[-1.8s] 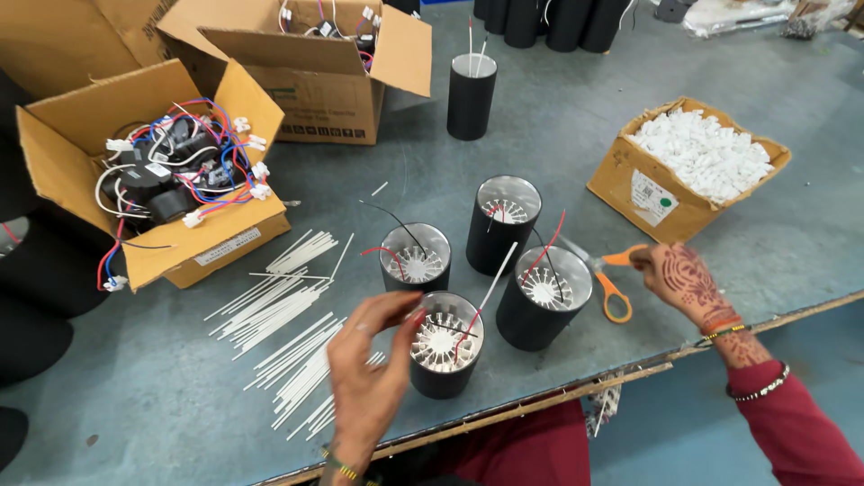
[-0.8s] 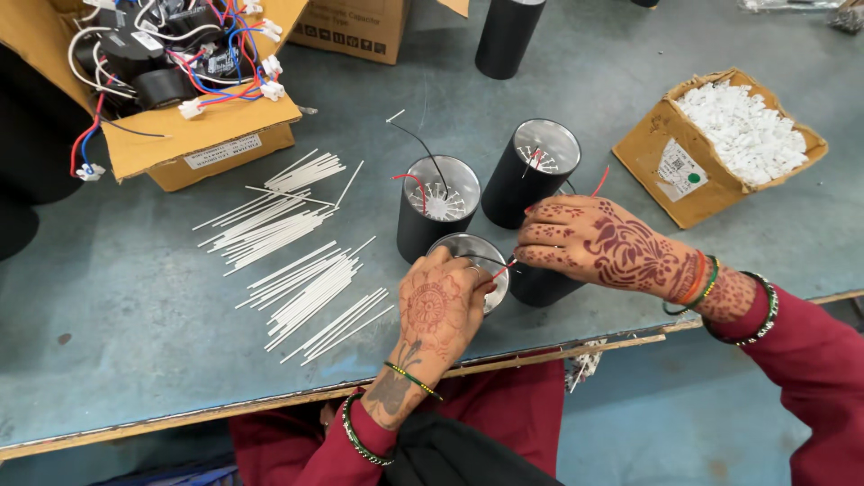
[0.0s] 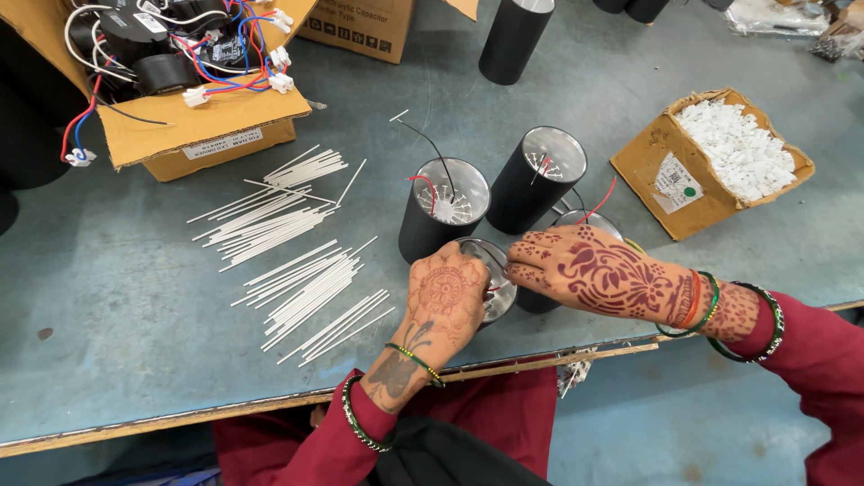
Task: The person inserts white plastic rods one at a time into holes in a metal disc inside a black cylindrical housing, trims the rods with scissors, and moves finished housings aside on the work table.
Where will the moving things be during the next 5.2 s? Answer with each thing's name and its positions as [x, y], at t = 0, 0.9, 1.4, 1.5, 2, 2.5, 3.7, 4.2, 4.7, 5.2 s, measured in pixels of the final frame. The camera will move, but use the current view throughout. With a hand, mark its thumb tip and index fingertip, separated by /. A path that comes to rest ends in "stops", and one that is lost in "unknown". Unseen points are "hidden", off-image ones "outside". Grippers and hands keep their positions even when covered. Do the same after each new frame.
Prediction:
black cylindrical housing: [483, 281] [491, 301] [484, 280] [481, 278] [478, 279] [501, 277] hidden hidden [470, 278] [470, 278]
short white rod piece: [400, 115] [400, 115] [400, 115] [400, 115] [400, 115] [400, 115] [390, 127] [485, 41] [560, 236] [563, 231]
left hand: [479, 292]/[483, 281] [519, 274]/[514, 263] [500, 285]/[502, 280] [490, 291]/[490, 287] [490, 297]/[494, 289] [514, 270]/[506, 260] unknown
right hand: [538, 289]/[512, 273] [564, 258]/[525, 241] [554, 263]/[541, 248] [554, 262]/[542, 247] [548, 228]/[540, 218] [407, 101]/[405, 100] [397, 133]/[404, 124] [478, 74]/[473, 62] [543, 246]/[536, 236] [535, 244]/[526, 238]

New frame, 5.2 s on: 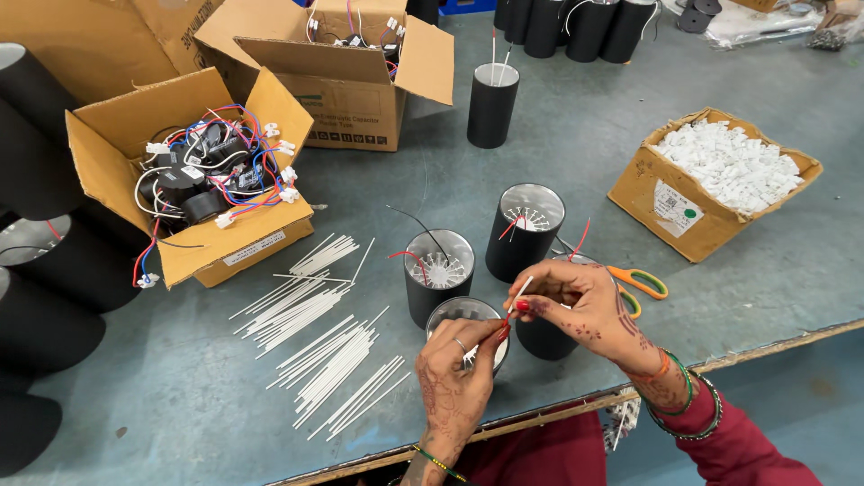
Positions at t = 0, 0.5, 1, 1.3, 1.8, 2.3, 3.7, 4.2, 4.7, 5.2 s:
short white rod piece: [521, 292] [516, 309] hidden hidden hidden hidden hidden hidden hidden hidden
white plastic rod: hidden hidden hidden hidden hidden hidden [362, 330] [358, 331] [374, 328] [505, 241]
left hand: [501, 332]/[501, 323] [496, 356]/[495, 343] [487, 360]/[486, 340] [482, 339]/[481, 325] [333, 366]/[330, 359] [356, 406]/[350, 398] [396, 336]/[361, 323] [395, 335]/[357, 323] [417, 329]/[387, 317] [460, 321]/[450, 303]
right hand: [526, 299]/[517, 294] [523, 322]/[512, 313] [489, 349]/[487, 342] [497, 354]/[495, 344] [514, 312]/[502, 289] [492, 302]/[476, 277] [453, 356]/[456, 350] [454, 363]/[465, 353] [441, 347]/[444, 338] [473, 292]/[467, 279]

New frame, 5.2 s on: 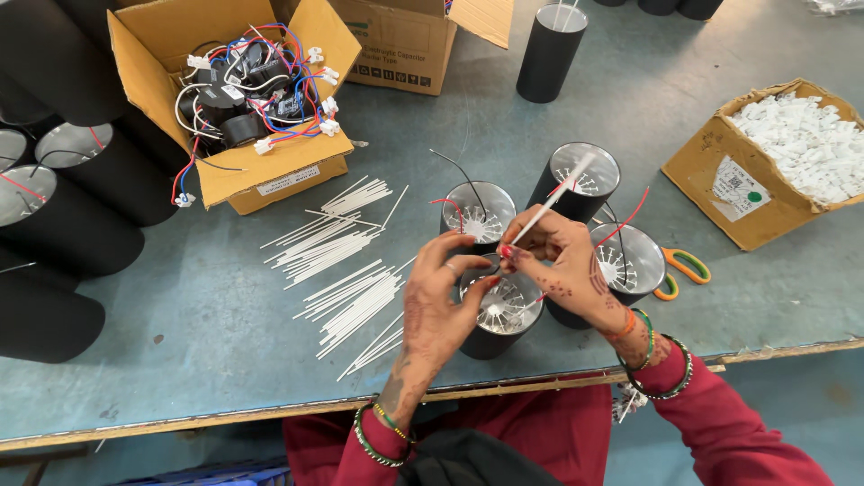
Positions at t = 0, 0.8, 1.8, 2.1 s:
white plastic rod: [551, 201] [556, 226] [514, 260] [493, 267]
left hand: [491, 278]/[484, 259] [502, 284]/[502, 275] [468, 299]/[483, 288] [458, 297]/[471, 285]
right hand: [509, 251]/[504, 237] [513, 267]/[511, 261] [496, 289]/[493, 282] [488, 294]/[488, 284]

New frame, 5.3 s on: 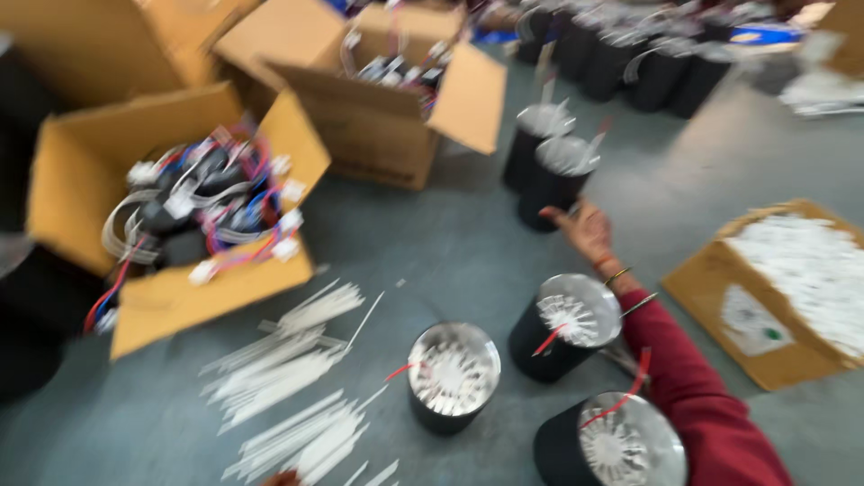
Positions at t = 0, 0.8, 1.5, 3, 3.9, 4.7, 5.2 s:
black cylindrical housing: [556, 182] [544, 137] stops
black cylindrical housing: [607, 446] [607, 446] [524, 411] [490, 453] stops
white plastic rod: [594, 143] [570, 94] hidden hidden hidden hidden hidden
white plastic rod: [558, 124] [542, 82] hidden hidden hidden hidden hidden
white plastic rod: hidden hidden hidden [369, 434] [368, 439] [372, 437] [381, 451]
right hand: [540, 211]/[566, 201] [690, 301]/[657, 278] [585, 424]/[567, 391] [485, 485]/[473, 466] outside/[464, 476] outside/[463, 478] outside/[462, 453]

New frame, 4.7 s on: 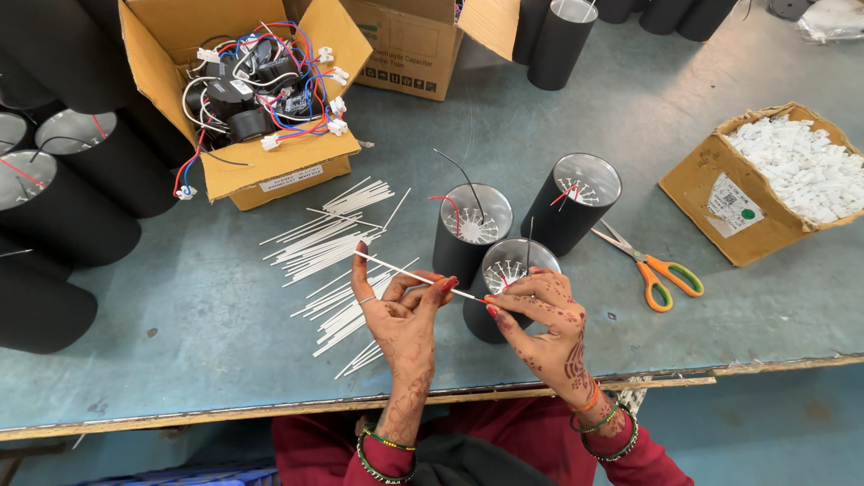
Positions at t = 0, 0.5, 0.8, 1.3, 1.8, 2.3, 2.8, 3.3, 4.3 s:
white plastic rod: [417, 275] [430, 273] [493, 232] [598, 201] [543, 222] [518, 252] [516, 246] [510, 242] [510, 242]
left hand: [441, 284]/[362, 247] [474, 281]/[389, 230] [508, 260]/[465, 210] [501, 272]/[498, 266] [504, 268]/[502, 259] [470, 267]/[481, 243] [360, 314]/[355, 301] [386, 329]/[381, 325] [398, 313]/[379, 270]
right hand: [493, 309]/[492, 296] [492, 304]/[492, 277] [521, 260]/[518, 238] [535, 235]/[525, 227] [519, 257]/[516, 252] [509, 273]/[500, 269] [513, 263]/[502, 260] [524, 259]/[523, 240] [542, 311]/[515, 282]

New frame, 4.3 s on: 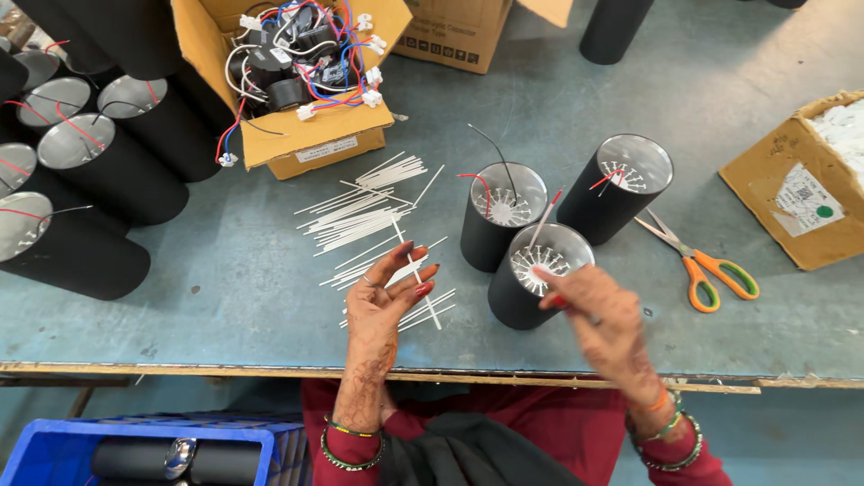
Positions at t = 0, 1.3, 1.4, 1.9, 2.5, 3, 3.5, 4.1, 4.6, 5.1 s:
white plastic rod: [416, 274] [436, 260] [435, 259] [454, 252] [487, 274] [650, 204] [659, 233] [624, 207] [630, 214] [630, 213]
left hand: [421, 290]/[406, 246] [445, 265]/[443, 256] [446, 265]/[444, 256] [478, 263]/[467, 250] [513, 274]/[501, 266] [551, 278]/[545, 252] [557, 286]/[557, 274] [559, 274]/[560, 267] [549, 277]/[554, 272] [563, 286]/[564, 278]
right hand: [570, 302]/[543, 269] [523, 307]/[526, 295] [523, 307]/[526, 294] [531, 290]/[533, 281] [542, 284]/[544, 274] [588, 248]/[593, 232] [588, 262]/[587, 247] [590, 252]/[581, 247] [564, 263]/[569, 268] [590, 253]/[585, 251]

